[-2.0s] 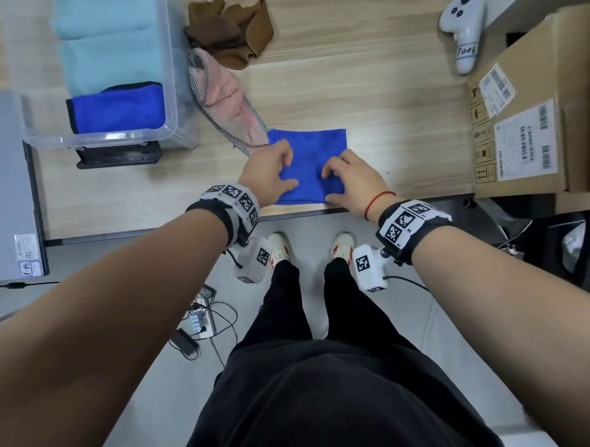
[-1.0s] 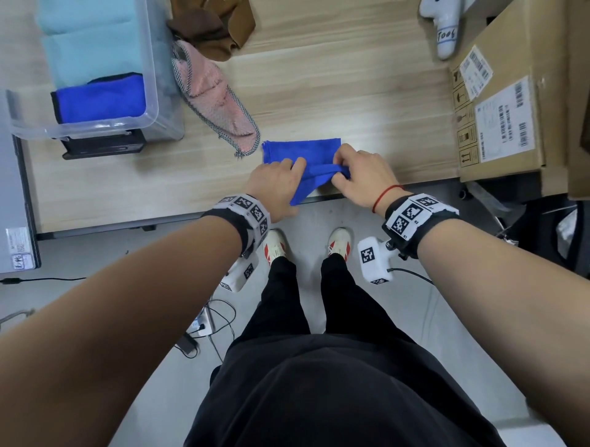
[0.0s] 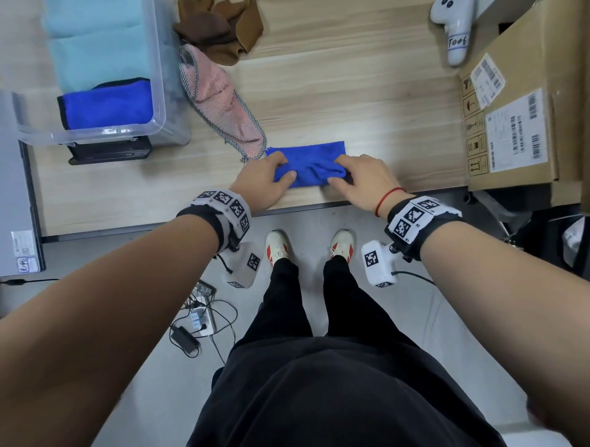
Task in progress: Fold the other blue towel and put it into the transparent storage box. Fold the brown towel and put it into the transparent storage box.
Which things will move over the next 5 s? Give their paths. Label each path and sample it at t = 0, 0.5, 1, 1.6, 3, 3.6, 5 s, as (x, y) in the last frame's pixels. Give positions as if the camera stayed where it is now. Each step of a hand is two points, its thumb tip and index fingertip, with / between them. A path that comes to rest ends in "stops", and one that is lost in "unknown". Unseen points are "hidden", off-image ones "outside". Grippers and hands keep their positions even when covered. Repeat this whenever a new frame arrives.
royal blue towel: (308, 164) (310, 162) (308, 163) (311, 171) (73, 77) (114, 112) (135, 119)
left hand: (291, 170)/(283, 168) (278, 152)/(271, 162) (272, 154)/(264, 164) (290, 176)/(271, 155) (10, 55)/(13, 54) (66, 107)/(68, 91) (170, 13)/(180, 16)
right hand: (335, 179)/(344, 179) (329, 159)/(342, 159) (335, 140)/(348, 157) (329, 166)/(339, 157) (108, 58)/(100, 44) (138, 97)/(140, 83) (233, 46)/(232, 41)

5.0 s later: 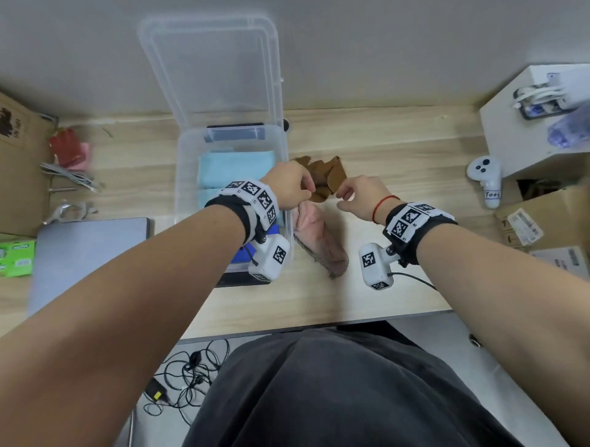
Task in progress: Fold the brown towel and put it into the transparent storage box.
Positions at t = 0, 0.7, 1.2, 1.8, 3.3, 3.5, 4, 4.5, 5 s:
brown towel: (323, 176) (334, 172) (388, 136) (401, 116) (401, 108) (398, 160) (391, 185) (385, 179) (381, 181)
left hand: (307, 188)/(311, 188) (323, 167)/(328, 164) (406, 82)/(403, 78) (446, 17)/(444, 21) (340, 81)/(339, 86) (341, 157)/(340, 161) (338, 186)/(337, 189) (336, 156)/(332, 160) (333, 157)/(325, 156)
right hand: (339, 202)/(338, 198) (379, 186)/(377, 184) (378, 128)/(383, 106) (419, 88)/(432, 87) (476, 101)/(465, 110) (448, 172)/(446, 181) (440, 194)/(439, 198) (435, 159)/(433, 159) (432, 155)/(435, 152)

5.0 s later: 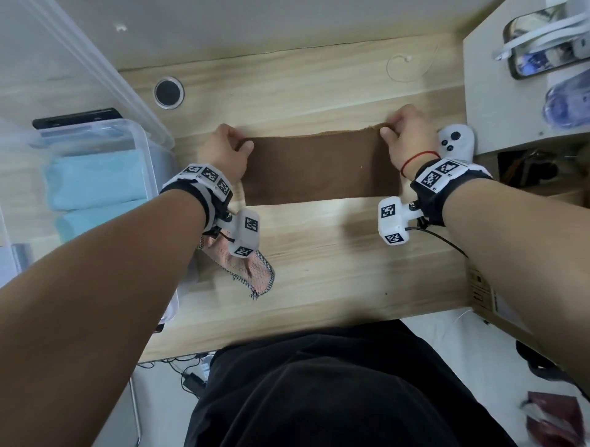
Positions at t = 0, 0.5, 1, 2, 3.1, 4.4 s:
brown towel: (318, 167) (321, 167) (321, 181) (264, 187) (274, 183) (275, 181)
left hand: (248, 141)/(239, 138) (308, 195)/(313, 178) (295, 209)/(301, 189) (284, 209)/(269, 193) (243, 203)/(251, 150) (243, 207)/(235, 155)
right hand: (385, 128)/(391, 121) (373, 163)/(398, 145) (392, 170)/(401, 172) (258, 161)/(261, 168) (302, 199)/(295, 169) (323, 214)/(307, 199)

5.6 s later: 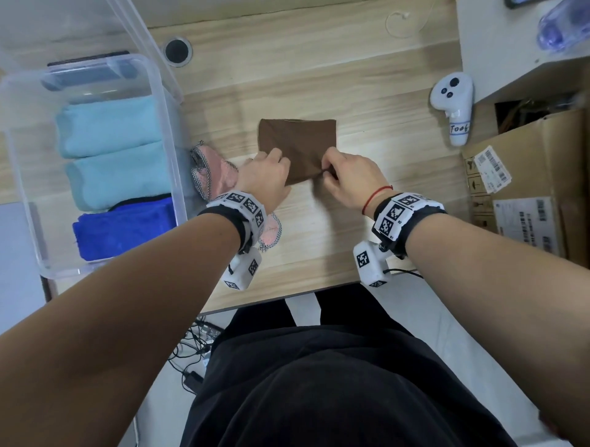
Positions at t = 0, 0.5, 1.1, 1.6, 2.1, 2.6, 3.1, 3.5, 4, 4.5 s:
brown towel: (298, 148) (298, 146) (299, 148) (298, 150) (300, 156) (288, 133) (150, 121) (138, 155) (154, 172) (148, 173)
left hand: (282, 185)/(278, 172) (283, 168)/(288, 161) (264, 136)/(262, 137) (264, 131)/(254, 135) (289, 155)/(283, 133) (266, 130)/(261, 117) (71, 126)/(72, 119) (51, 161)/(52, 148) (78, 162)/(80, 171) (79, 162)/(86, 159)
right hand: (328, 174)/(328, 167) (318, 189)/(306, 159) (329, 127)/(334, 134) (327, 128)/(338, 120) (317, 150)/(317, 126) (307, 119)/(318, 120) (154, 100)/(172, 114) (125, 139)/(151, 139) (149, 150)/(141, 152) (128, 152)/(126, 152)

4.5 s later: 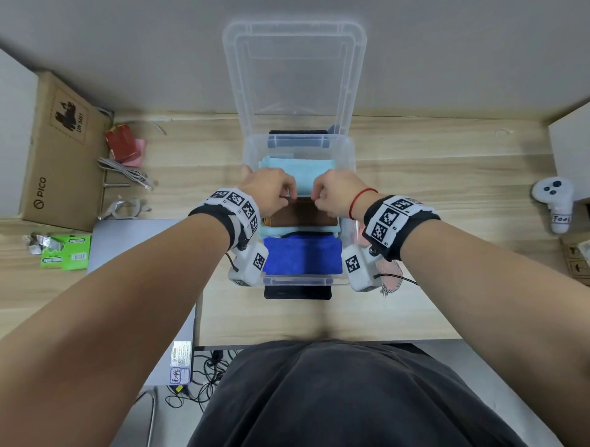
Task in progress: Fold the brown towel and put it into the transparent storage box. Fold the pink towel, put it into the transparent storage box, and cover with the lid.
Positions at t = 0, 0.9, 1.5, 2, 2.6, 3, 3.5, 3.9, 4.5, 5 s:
brown towel: (301, 213) (286, 210) stops
pink towel with checkered trim: (387, 271) (380, 256) (433, 245) outside outside outside (556, 189) (472, 242) (458, 229) (455, 227)
left hand: (282, 198)/(289, 197) (380, 207)/(387, 208) (411, 269)/(408, 242) (502, 189)/(495, 177) (546, 109)/(526, 142) (464, 119)/(453, 149) (437, 155)/(439, 180) (406, 228)/(399, 242) (393, 214)/(387, 210) (420, 248)/(435, 237)
right hand: (327, 197)/(319, 197) (387, 262)/(391, 263) (428, 245)/(428, 244) (519, 186)/(517, 176) (538, 178)/(556, 186) (561, 166)/(558, 180) (546, 178)/(547, 179) (491, 240)/(495, 250) (483, 213)/(484, 215) (471, 223)/(481, 226)

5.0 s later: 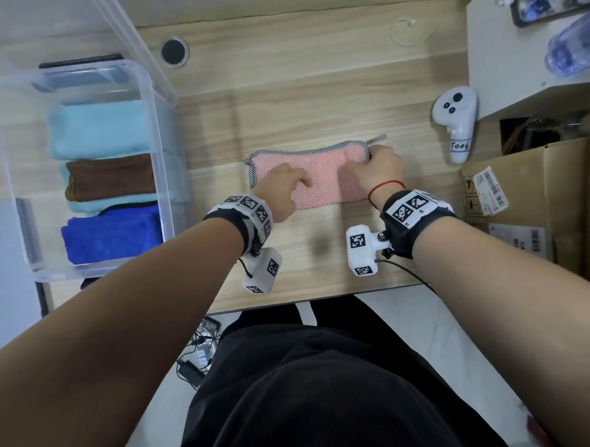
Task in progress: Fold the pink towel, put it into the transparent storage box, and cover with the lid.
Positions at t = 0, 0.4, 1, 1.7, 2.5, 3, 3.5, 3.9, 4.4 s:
pink towel with checkered trim: (313, 175) (312, 177) (263, 180) (280, 181) (285, 200) (287, 193) (287, 192) (290, 185) (150, 119)
left hand: (288, 202)/(308, 186) (284, 189)/(296, 179) (282, 210)/(261, 183) (272, 194)/(251, 188) (254, 209)/(264, 203) (276, 196)/(272, 190) (270, 193)/(260, 176) (266, 186)/(262, 167) (106, 113)/(111, 115)
right hand: (350, 164)/(361, 166) (338, 166)/(353, 157) (253, 169)/(266, 169) (294, 192)/(286, 182) (308, 209)/(298, 200) (299, 187)/(310, 191) (298, 180)/(306, 171) (301, 170)/(310, 163) (166, 98)/(178, 96)

